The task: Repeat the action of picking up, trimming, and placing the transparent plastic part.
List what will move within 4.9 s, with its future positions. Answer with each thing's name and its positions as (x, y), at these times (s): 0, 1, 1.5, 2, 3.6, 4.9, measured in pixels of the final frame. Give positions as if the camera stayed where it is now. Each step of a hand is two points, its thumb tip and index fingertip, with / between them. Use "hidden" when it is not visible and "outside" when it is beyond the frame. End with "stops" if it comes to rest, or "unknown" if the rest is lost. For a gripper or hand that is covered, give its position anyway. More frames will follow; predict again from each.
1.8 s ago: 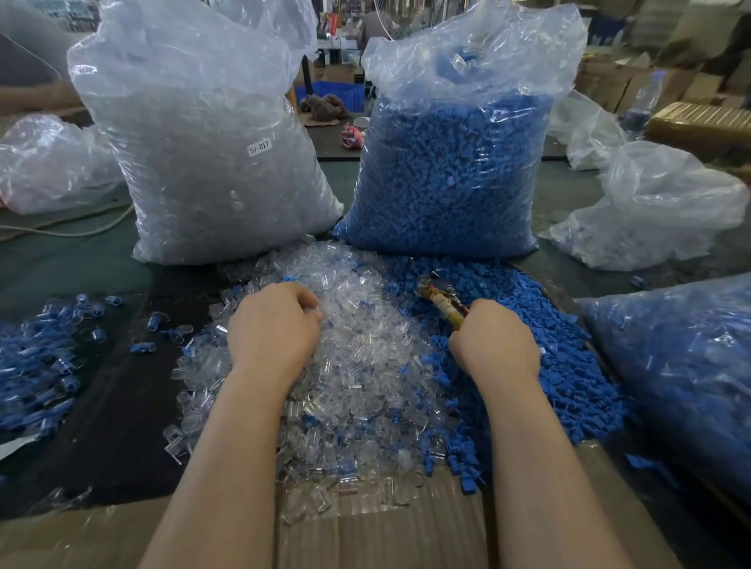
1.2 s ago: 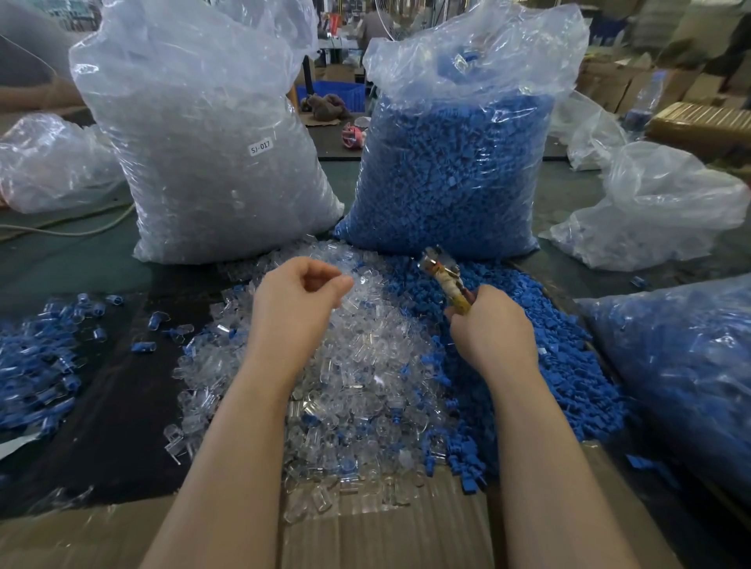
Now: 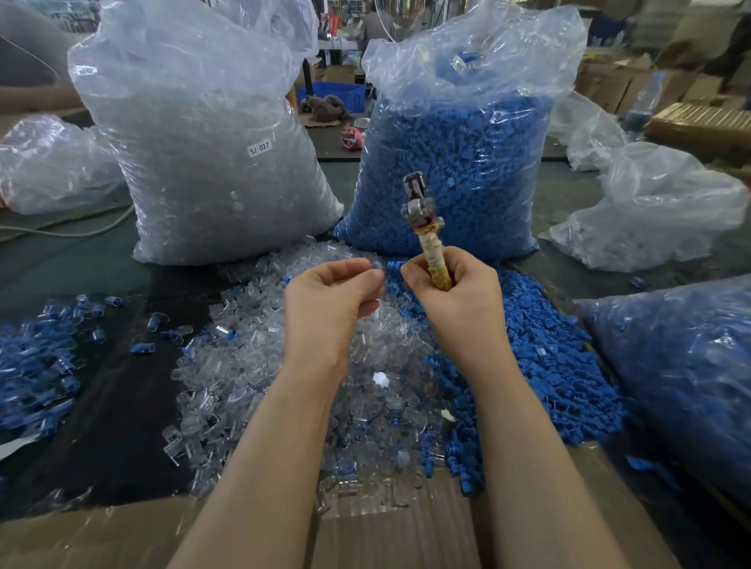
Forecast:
pliers with taped handles: (433, 252) (420, 252) (420, 284) (416, 295) (460, 309) (440, 269)
small blue plastic insert: (394, 266) (393, 266) (379, 256) (372, 256) hidden hidden
left hand: (380, 273)/(374, 267) (392, 271)/(390, 263) (371, 263)/(372, 258) (361, 261)/(365, 256) (213, 273)/(202, 262) (382, 278)/(377, 281)
right hand: (404, 264)/(412, 278) (398, 270)/(399, 280) (406, 313)/(411, 310) (414, 327)/(412, 315) (470, 332)/(481, 333) (414, 297)/(433, 304)

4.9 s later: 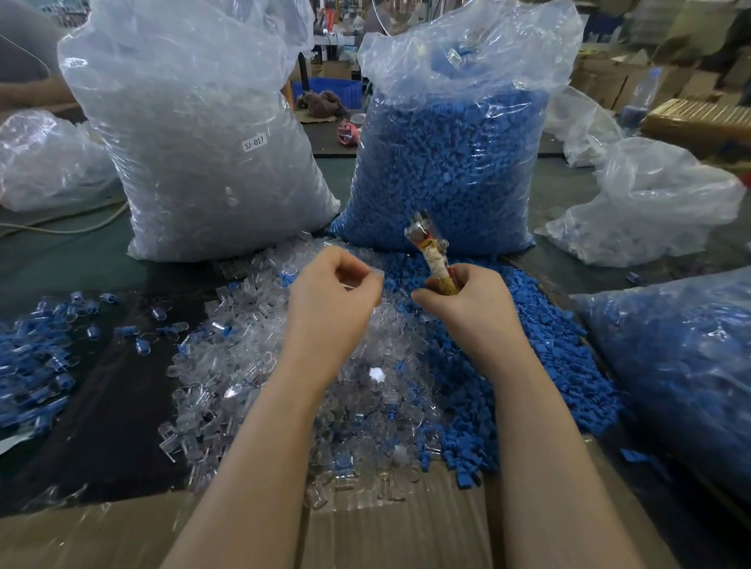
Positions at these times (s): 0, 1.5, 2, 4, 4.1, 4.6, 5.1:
pliers with taped handles: (437, 264) (422, 249) (430, 279) (450, 305) (451, 304) (448, 305) (445, 306)
transparent plastic part: (377, 272) (391, 265) (379, 257) hidden hidden hidden hidden
small blue plastic insert: hidden (400, 265) (383, 254) hidden hidden hidden hidden
left hand: (379, 273)/(374, 276) (393, 268)/(395, 263) (380, 260)/(378, 256) (196, 259)/(194, 254) (262, 257)/(255, 248) (339, 299)/(341, 298) (359, 313)/(344, 300)
right hand: (411, 292)/(430, 299) (400, 273)/(403, 278) (415, 313)/(411, 305) (457, 327)/(473, 326) (456, 327)/(473, 325) (454, 327)/(467, 327) (454, 328)/(466, 330)

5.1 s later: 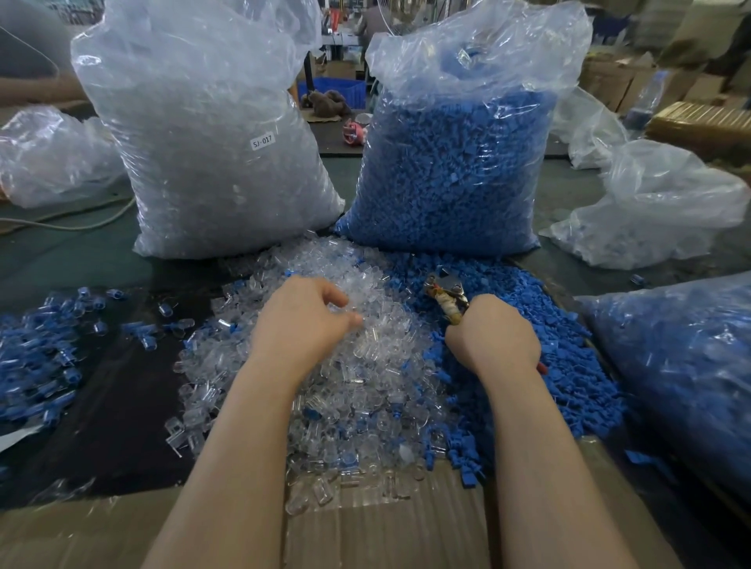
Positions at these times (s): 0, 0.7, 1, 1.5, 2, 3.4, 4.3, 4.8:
pliers with taped handles: (449, 306) (447, 306) (450, 300) (458, 256) (448, 251) (435, 254) (426, 288) (424, 293)
transparent plastic part: hidden (356, 313) (364, 290) (374, 273) (399, 271) (394, 259) (374, 250) (376, 252)
small blue plastic insert: hidden hidden hidden hidden (410, 268) (402, 255) (380, 247) (382, 248)
left hand: (364, 312)/(349, 299) (367, 316)/(361, 306) (361, 295)/(374, 279) (386, 274)/(391, 269) (404, 273)/(402, 264) (403, 266)/(397, 260) (374, 256)/(375, 249) (376, 260)/(377, 253)
right hand: (458, 328)/(471, 331) (460, 328)/(469, 329) (458, 317)/(469, 323) (420, 263)/(425, 266) (412, 252)/(414, 264) (407, 253)/(412, 261) (405, 321)/(404, 307) (419, 321)/(409, 316)

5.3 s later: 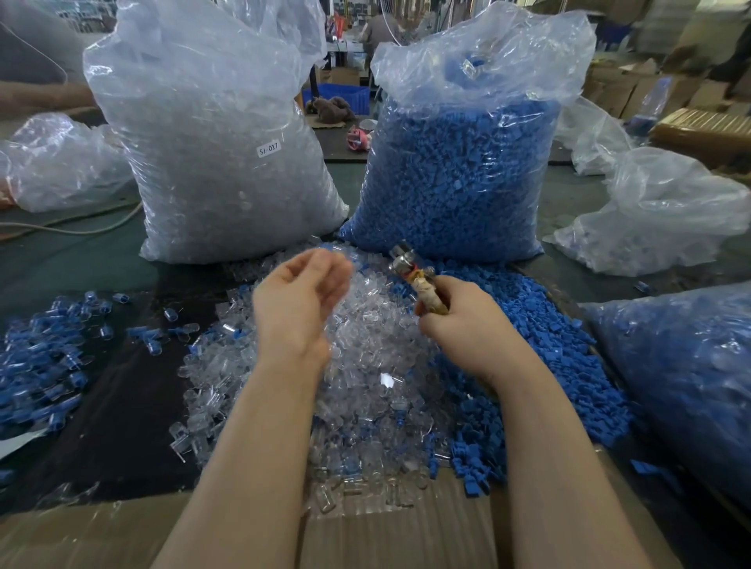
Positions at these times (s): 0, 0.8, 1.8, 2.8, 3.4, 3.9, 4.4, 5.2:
pliers with taped handles: (426, 292) (464, 310) (462, 311) (457, 314) (454, 316) (453, 275) (446, 257) (432, 262)
transparent plastic part: hidden hidden hidden hidden hidden (374, 269) (390, 268) (391, 267)
left hand: (328, 258)/(328, 254) (153, 290)/(148, 280) (198, 333)/(189, 320) (221, 286)/(224, 276) (279, 258)/(286, 255) (371, 265)/(364, 263) (395, 277)/(387, 270) (401, 271)/(394, 266)
right hand: (423, 317)/(419, 315) (468, 332)/(481, 332) (468, 334)/(479, 337) (466, 338)/(476, 341) (460, 336)/(474, 343) (434, 286)/(445, 302) (412, 265)/(413, 265) (406, 273)/(404, 275)

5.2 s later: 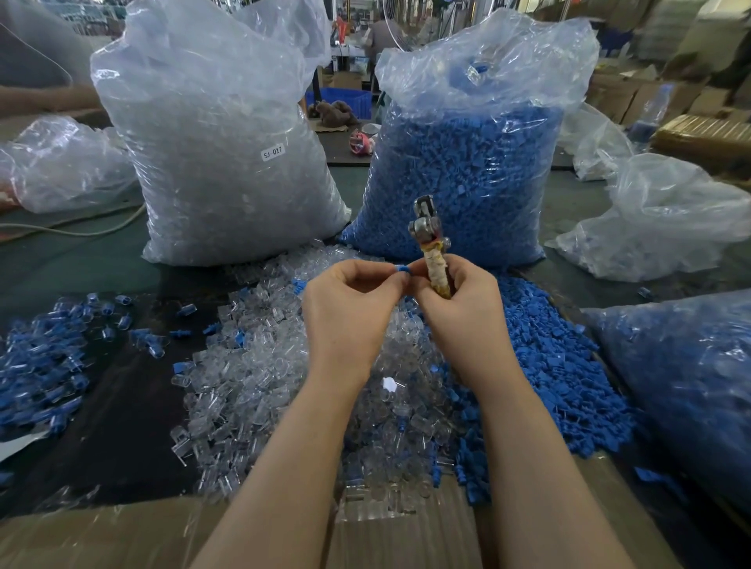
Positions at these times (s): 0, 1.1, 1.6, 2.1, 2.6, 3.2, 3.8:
pliers with taped handles: (437, 266) (427, 304) (423, 304) (460, 305) (465, 313) (465, 313) (463, 319)
transparent plastic part: (395, 271) (379, 260) (376, 262) hidden hidden hidden hidden
small blue plastic insert: (404, 269) (384, 257) (381, 259) hidden hidden hidden hidden
left hand: (406, 275)/(398, 270) (378, 268)/(379, 261) (375, 270)/(375, 263) (168, 305)/(172, 292) (153, 318)/(143, 295) (227, 330)/(242, 307) (304, 304)/(318, 274)
right hand: (410, 277)/(408, 279) (414, 329)/(407, 320) (417, 327)/(412, 325) (459, 320)/(465, 325) (469, 333)/(477, 335) (469, 332)/(478, 333) (468, 341)/(483, 343)

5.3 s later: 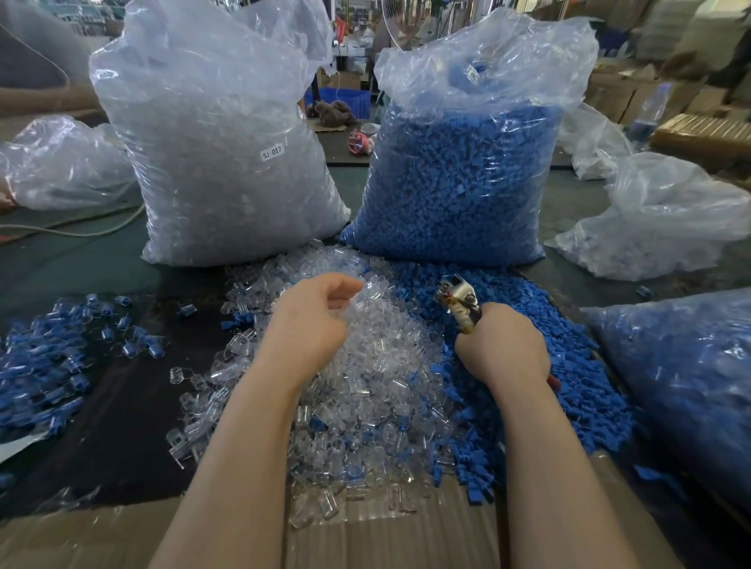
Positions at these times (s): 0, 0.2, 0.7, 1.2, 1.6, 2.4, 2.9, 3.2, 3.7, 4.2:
pliers with taped handles: (461, 313) (463, 312) (468, 283) (457, 271) (438, 275) (435, 272) (428, 272) (428, 301) (424, 302) (424, 307)
transparent plastic part: hidden hidden (358, 284) (360, 289) (384, 283) (394, 271) (390, 272) (382, 263) stops
small blue plastic insert: hidden hidden hidden (425, 278) (403, 278) (404, 268) (396, 270) (386, 261) stops
left hand: (334, 321)/(361, 283) (342, 317)/(365, 284) (347, 280)/(373, 273) (372, 285)/(379, 266) (383, 279)/(384, 278) (402, 282)/(396, 275) (396, 274)/(391, 275) (382, 269)/(383, 268) (379, 266)/(378, 264) (380, 272)/(378, 268)
right hand: (468, 334)/(478, 335) (469, 332)/(479, 332) (454, 293)/(455, 295) (431, 276)/(439, 279) (409, 277)/(420, 286) (408, 269)/(418, 278) (403, 281)/(401, 283) (404, 320)/(403, 313) (418, 326)/(404, 320) (418, 329)/(408, 327)

